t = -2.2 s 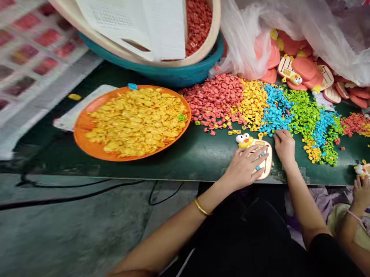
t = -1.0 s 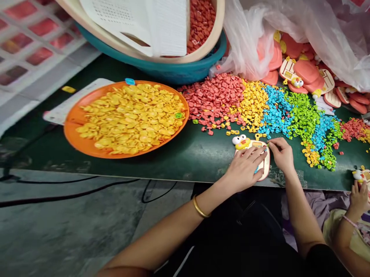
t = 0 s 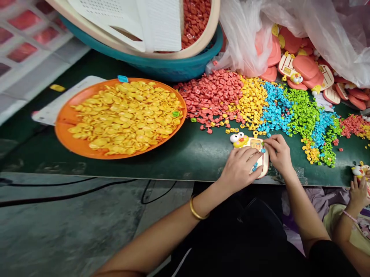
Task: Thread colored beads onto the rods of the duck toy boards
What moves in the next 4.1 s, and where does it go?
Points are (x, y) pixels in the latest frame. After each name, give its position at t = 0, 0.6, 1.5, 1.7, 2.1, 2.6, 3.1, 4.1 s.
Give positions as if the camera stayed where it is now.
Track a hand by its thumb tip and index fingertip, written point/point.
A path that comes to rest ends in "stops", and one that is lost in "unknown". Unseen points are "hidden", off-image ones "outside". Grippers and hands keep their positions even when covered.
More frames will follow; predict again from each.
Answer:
small blue bead: hidden hidden (275, 157) (283, 134) hidden hidden hidden hidden
left hand: (262, 165)/(263, 157) (257, 166)/(259, 150) (265, 166)/(269, 149) (265, 167)/(271, 155) (271, 169)/(275, 154) (271, 169)/(273, 154) (271, 169)/(272, 147) (272, 172)/(274, 151)
right hand: (267, 145)/(261, 145) (265, 153)/(256, 151) (275, 156)/(271, 157) (287, 138)/(283, 136) (289, 135)/(287, 135) (274, 143)/(269, 146) (283, 128)/(287, 125) (281, 159)/(288, 149)

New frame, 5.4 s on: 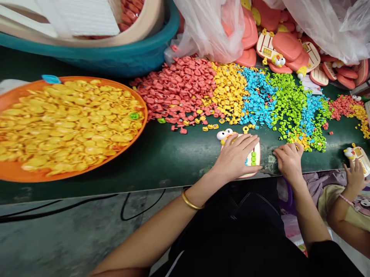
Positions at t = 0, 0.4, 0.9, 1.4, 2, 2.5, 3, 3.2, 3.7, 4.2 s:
cream duck toy board: (241, 152) (242, 155) (240, 157) (239, 156) (240, 159) (262, 187) hidden hidden hidden hidden
cream duck toy board: (268, 48) (268, 48) (268, 48) (268, 48) (268, 48) (268, 48) (268, 48) (262, 46) (246, 121) (214, 176)
small yellow bead: hidden hidden (263, 148) (256, 157) hidden hidden hidden hidden hidden hidden
left hand: (261, 167)/(262, 141) (263, 168)/(261, 142) (262, 167)/(257, 154) (255, 154)/(254, 168) (232, 152)/(219, 139) (249, 192)/(240, 165) (235, 162)/(238, 155) (229, 160)/(232, 154) (193, 144)/(219, 134) (211, 170)/(198, 153)
right hand: (275, 152)/(271, 154) (270, 143)/(268, 142) (265, 148)/(261, 149) (257, 162)/(250, 157) (254, 144)/(249, 143) (278, 173)/(272, 170) (289, 134)/(287, 131) (263, 67)/(261, 51) (269, 119)/(260, 115) (200, 122)/(202, 125)

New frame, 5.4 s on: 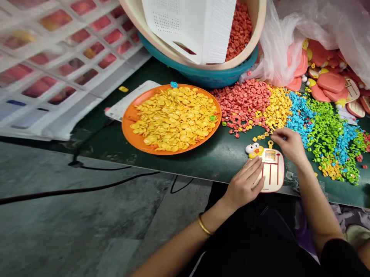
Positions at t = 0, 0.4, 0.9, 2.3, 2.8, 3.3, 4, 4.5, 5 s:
right hand: (269, 138)/(267, 139) (280, 161)/(272, 159) (265, 126)/(266, 130) (265, 126)/(264, 130) (282, 156)/(277, 154) (264, 130)/(262, 131) (282, 152)/(275, 150) (268, 138)/(265, 139) (290, 155)/(285, 155)

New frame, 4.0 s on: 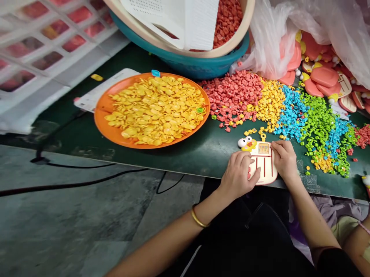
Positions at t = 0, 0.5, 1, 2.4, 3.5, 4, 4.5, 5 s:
left hand: (259, 168)/(255, 163) (260, 170)/(259, 157) (257, 172)/(262, 155) (257, 169)/(260, 158) (258, 170)/(263, 160) (264, 176)/(277, 166) (260, 171)/(265, 156) (262, 169)/(270, 157)
right hand: (275, 147)/(268, 145) (260, 133)/(257, 134) (283, 150)/(278, 150) (273, 159)/(266, 160) (278, 151)/(269, 146) (276, 149)/(272, 148) (269, 157)/(260, 153) (272, 129)/(267, 131)

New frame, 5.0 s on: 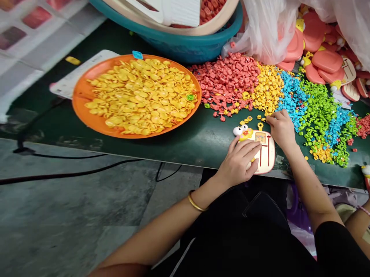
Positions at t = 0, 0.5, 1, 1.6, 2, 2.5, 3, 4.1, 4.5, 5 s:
cream duck toy board: (258, 151) (258, 152) (258, 153) (259, 151) (261, 152) (260, 152) (261, 154) (263, 152) (264, 153) (269, 151)
left hand: (257, 160)/(265, 148) (254, 160)/(266, 154) (261, 164)/(258, 152) (262, 163)/(261, 149) (263, 163)/(267, 146) (264, 163)/(272, 156) (266, 165)/(270, 151) (270, 166)/(268, 154) (270, 165)/(274, 150) (275, 165)/(273, 150)
right hand: (269, 119)/(263, 122) (270, 144)/(264, 141) (266, 147)/(260, 148) (272, 141)/(265, 137) (281, 138)/(276, 134) (273, 144)/(269, 142) (273, 124)/(270, 126) (272, 147)/(266, 148) (281, 134)/(275, 131) (290, 139)/(285, 135)

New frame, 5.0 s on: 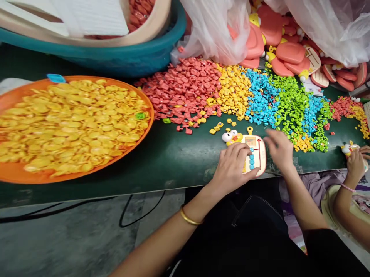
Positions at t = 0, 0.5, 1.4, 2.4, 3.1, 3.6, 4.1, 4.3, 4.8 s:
left hand: (256, 168)/(252, 152) (262, 168)/(258, 146) (263, 168)/(257, 135) (263, 168)/(264, 147) (262, 173)/(263, 154) (261, 175)/(262, 153) (266, 172)/(263, 138) (266, 170)/(266, 143) (218, 153)/(229, 151)
right hand: (268, 138)/(262, 135) (260, 145)/(254, 145) (264, 147)/(254, 147) (286, 156)/(282, 153) (274, 145)/(271, 145) (263, 142)/(261, 141) (298, 154)/(294, 153) (302, 162)/(299, 161) (259, 155)/(253, 150)

